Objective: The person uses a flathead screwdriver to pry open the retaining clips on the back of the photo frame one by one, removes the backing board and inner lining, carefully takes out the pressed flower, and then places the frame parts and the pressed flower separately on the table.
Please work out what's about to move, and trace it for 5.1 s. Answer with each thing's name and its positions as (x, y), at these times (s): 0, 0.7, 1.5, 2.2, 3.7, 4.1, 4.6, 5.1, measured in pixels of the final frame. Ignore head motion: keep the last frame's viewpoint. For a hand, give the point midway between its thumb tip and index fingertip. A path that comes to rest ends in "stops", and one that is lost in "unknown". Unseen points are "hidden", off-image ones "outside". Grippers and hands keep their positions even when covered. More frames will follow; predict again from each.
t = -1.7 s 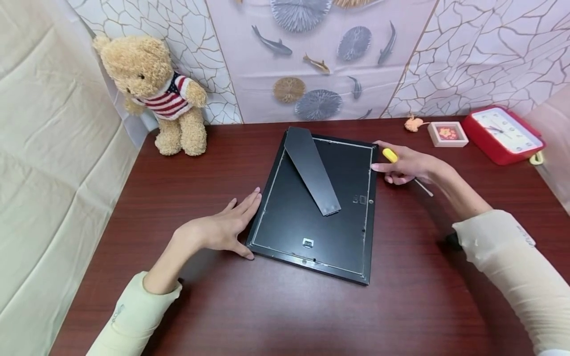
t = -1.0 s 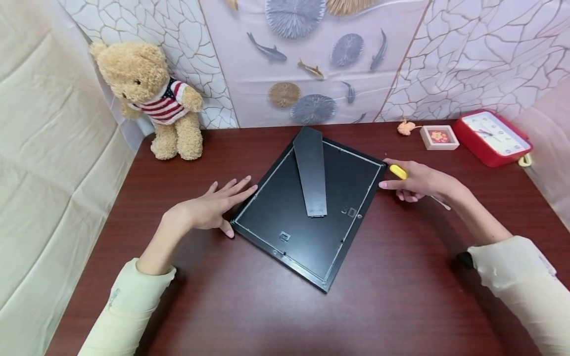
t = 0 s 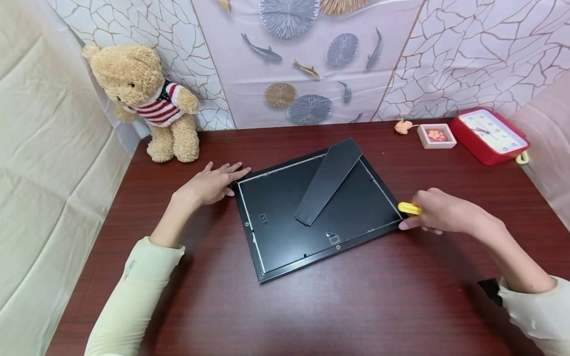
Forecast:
yellow-handled flathead screwdriver: (417, 211) (413, 242) (396, 199) (349, 189) (286, 209) (276, 210) (271, 210) (269, 208)
left hand: (247, 182) (248, 174) (248, 194) (250, 191) unknown
right hand: (412, 227) (413, 263) (393, 202) (362, 185) (304, 207) (294, 209) (292, 208) (287, 205)

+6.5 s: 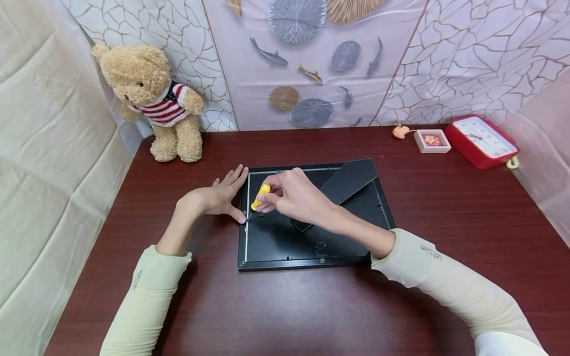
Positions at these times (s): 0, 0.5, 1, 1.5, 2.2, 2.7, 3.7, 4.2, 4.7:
yellow-handled flathead screwdriver: (258, 202) (250, 200) (242, 200) (241, 197) (324, 174) (414, 177) (399, 175) (407, 179) (412, 185)
left hand: (254, 193) (254, 193) (255, 194) (255, 195) (254, 193) (254, 194) (257, 238) (249, 229) (246, 217)
right hand: (263, 200) (253, 202) (249, 201) (247, 198) (325, 152) (380, 160) (374, 165) (380, 172) (384, 181)

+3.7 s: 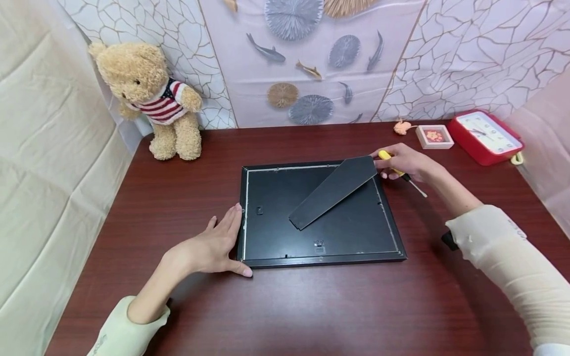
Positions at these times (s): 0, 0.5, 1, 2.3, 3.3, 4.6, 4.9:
black photo frame: (316, 212) (314, 211) (314, 209) (303, 212) stops
yellow-handled flathead screwdriver: (400, 172) (408, 176) (413, 183) (405, 220) (390, 244) (371, 175) (357, 172)
left hand: (255, 237) (248, 227) (245, 215) (237, 178) (256, 170) (260, 180) (261, 178)
right hand: (375, 162) (380, 170) (384, 178) (392, 236) (390, 265) (382, 163) (370, 161)

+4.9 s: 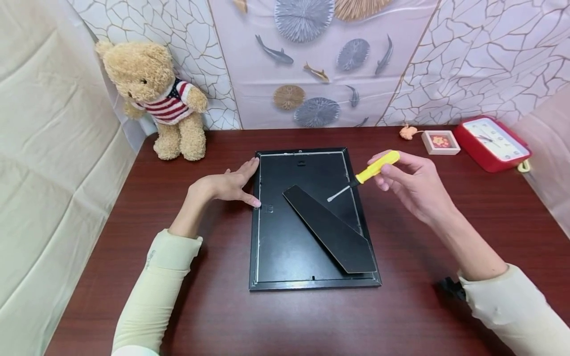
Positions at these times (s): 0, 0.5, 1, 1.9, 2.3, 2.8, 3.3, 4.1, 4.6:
yellow-handled flathead screwdriver: (364, 176) (329, 176) (303, 174) (288, 175) (284, 172) (282, 170) (277, 167) (267, 164) (262, 162)
right hand: (378, 165) (347, 172) (322, 170) (305, 172) (300, 169) (294, 166) (286, 164) (271, 160) (267, 158)

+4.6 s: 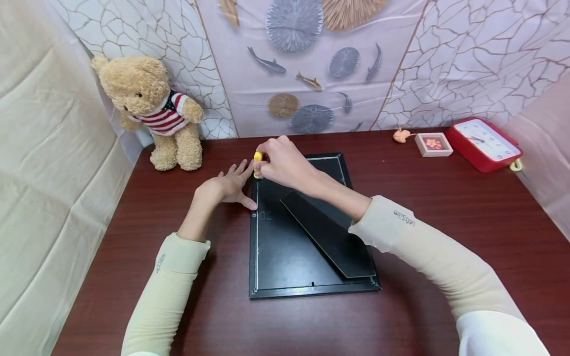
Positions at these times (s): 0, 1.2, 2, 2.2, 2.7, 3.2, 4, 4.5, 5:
black photo frame: (307, 221) (307, 221) (307, 221) (307, 221) (307, 220) (306, 217) (311, 215) (316, 215) (321, 215)
yellow-handled flathead screwdriver: (257, 169) (258, 172) (367, 152) (382, 166) (374, 165) (372, 167) (399, 179) (416, 196) (416, 221)
left hand: (261, 183) (262, 182) (262, 187) (262, 194) (268, 259) (260, 258) (250, 223) (252, 200) (254, 186)
right hand: (263, 165) (264, 171) (356, 129) (354, 146) (347, 153) (348, 158) (386, 184) (409, 210) (413, 239)

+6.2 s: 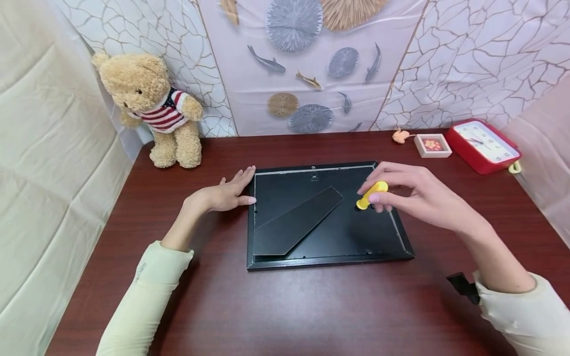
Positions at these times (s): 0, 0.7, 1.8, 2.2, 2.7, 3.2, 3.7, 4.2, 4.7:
yellow-handled flathead screwdriver: (369, 199) (313, 184) (285, 198) (284, 203) (285, 198) (285, 199) (284, 198) stops
right hand: (370, 200) (329, 182) (305, 201) (306, 202) (303, 197) (302, 197) (300, 196) (300, 196) (290, 193)

